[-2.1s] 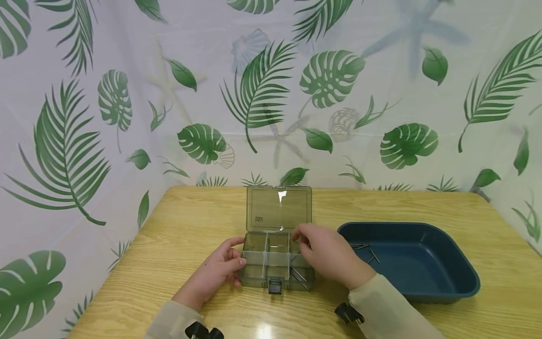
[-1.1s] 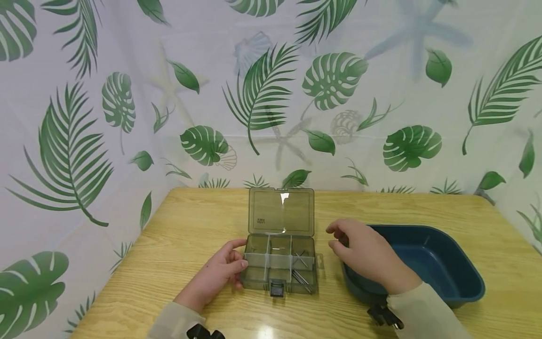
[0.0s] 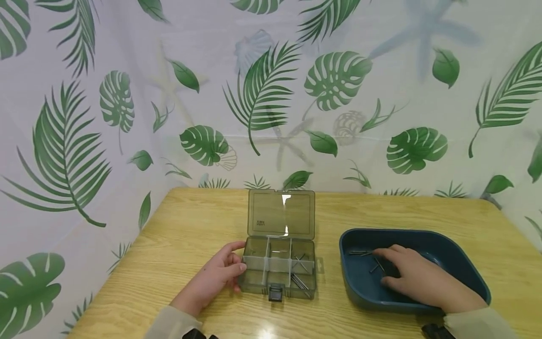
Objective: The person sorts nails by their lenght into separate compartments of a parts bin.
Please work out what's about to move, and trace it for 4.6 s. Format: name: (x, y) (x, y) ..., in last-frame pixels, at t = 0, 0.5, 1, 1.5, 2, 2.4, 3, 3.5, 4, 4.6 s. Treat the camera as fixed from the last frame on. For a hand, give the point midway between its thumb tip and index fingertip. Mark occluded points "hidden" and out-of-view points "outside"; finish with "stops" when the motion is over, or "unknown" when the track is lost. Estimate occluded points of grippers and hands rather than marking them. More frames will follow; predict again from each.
metal nail: (379, 264) (384, 268) (386, 274) (385, 266) (374, 254) (356, 256) (308, 259) (286, 262) (282, 271) (277, 283)
right hand: (374, 259) (378, 265) (385, 267) (382, 258) (370, 246) (355, 250) (314, 254) (294, 255) (287, 253) (318, 248)

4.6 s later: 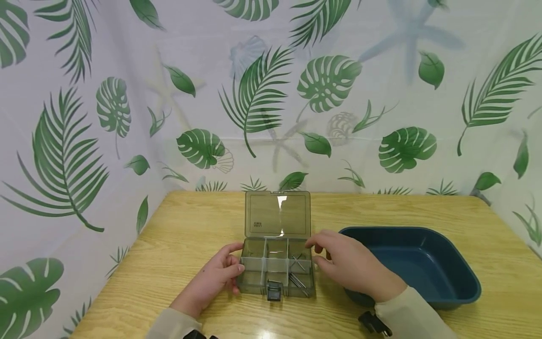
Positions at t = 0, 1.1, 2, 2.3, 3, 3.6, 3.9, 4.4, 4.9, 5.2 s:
metal nail: (371, 273) (371, 273) (374, 276) (374, 275) (360, 256) (325, 254) (308, 254) (283, 257) (274, 274) (274, 274)
right hand: (314, 246) (368, 260) (375, 268) (373, 266) (358, 248) (328, 246) (314, 247) (291, 251) (287, 253) (296, 250)

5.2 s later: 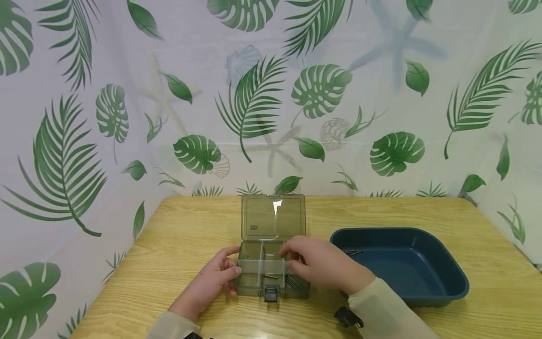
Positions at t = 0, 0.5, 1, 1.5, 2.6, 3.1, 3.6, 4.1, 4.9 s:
metal nail: (355, 253) (355, 253) (355, 253) (355, 253) (363, 269) (361, 267) (347, 257) (331, 254) (286, 252)
right hand: (292, 252) (313, 247) (340, 245) (352, 252) (363, 262) (361, 260) (349, 250) (332, 247) (290, 246)

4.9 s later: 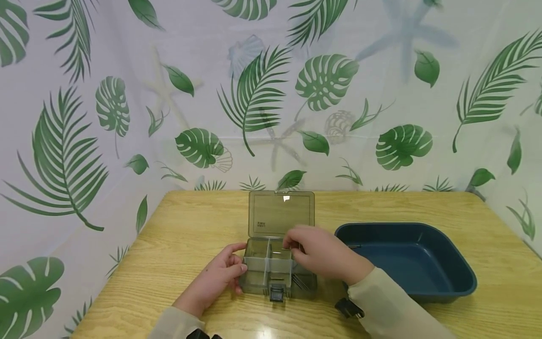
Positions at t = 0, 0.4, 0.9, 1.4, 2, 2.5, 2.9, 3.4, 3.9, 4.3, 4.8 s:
metal nail: (290, 248) (278, 241) (277, 258) stops
metal nail: (351, 247) (351, 247) (351, 247) (351, 247) (351, 247) (352, 247) (357, 255) (360, 250) (358, 251) (356, 251) (360, 261)
right hand: (294, 242) (286, 235) (296, 232) (333, 233) (354, 245) (356, 251) (369, 256) (369, 254) (359, 245) (353, 246) (358, 257)

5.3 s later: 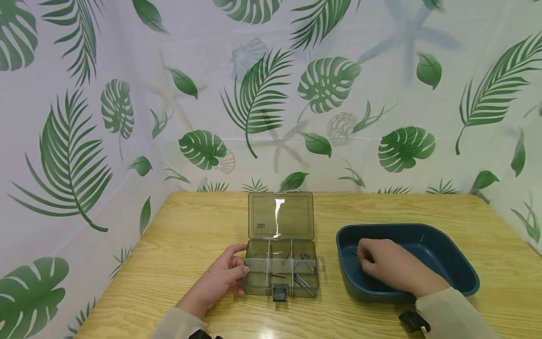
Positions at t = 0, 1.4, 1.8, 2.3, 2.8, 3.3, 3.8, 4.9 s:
metal nail: (362, 259) (282, 240) (280, 258) stops
metal nail: hidden hidden hidden hidden hidden (353, 246) (357, 255) (331, 251)
right hand: (360, 253) (290, 236) (294, 235) (329, 234) (348, 239) (353, 249) (356, 256) (336, 245)

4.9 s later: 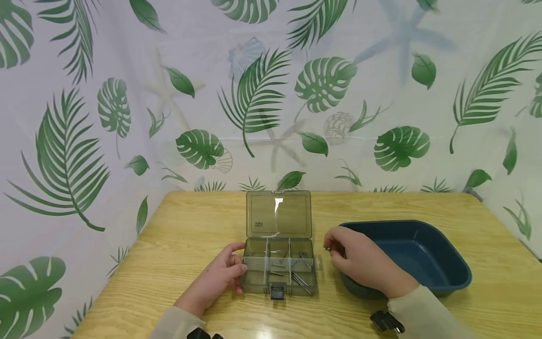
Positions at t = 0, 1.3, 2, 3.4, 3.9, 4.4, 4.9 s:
translucent grey parts bin with hinged lid: (279, 253) (279, 253) (279, 253) (279, 255) (281, 266) (282, 268) (279, 263)
metal nail: (328, 249) (252, 266) (255, 280) (255, 280) hidden hidden hidden
left hand: (258, 247) (257, 247) (257, 245) (258, 211) (267, 236) (281, 263) (285, 260)
right hand: (332, 243) (264, 257) (286, 240) (317, 207) (313, 238) (301, 264) (292, 262)

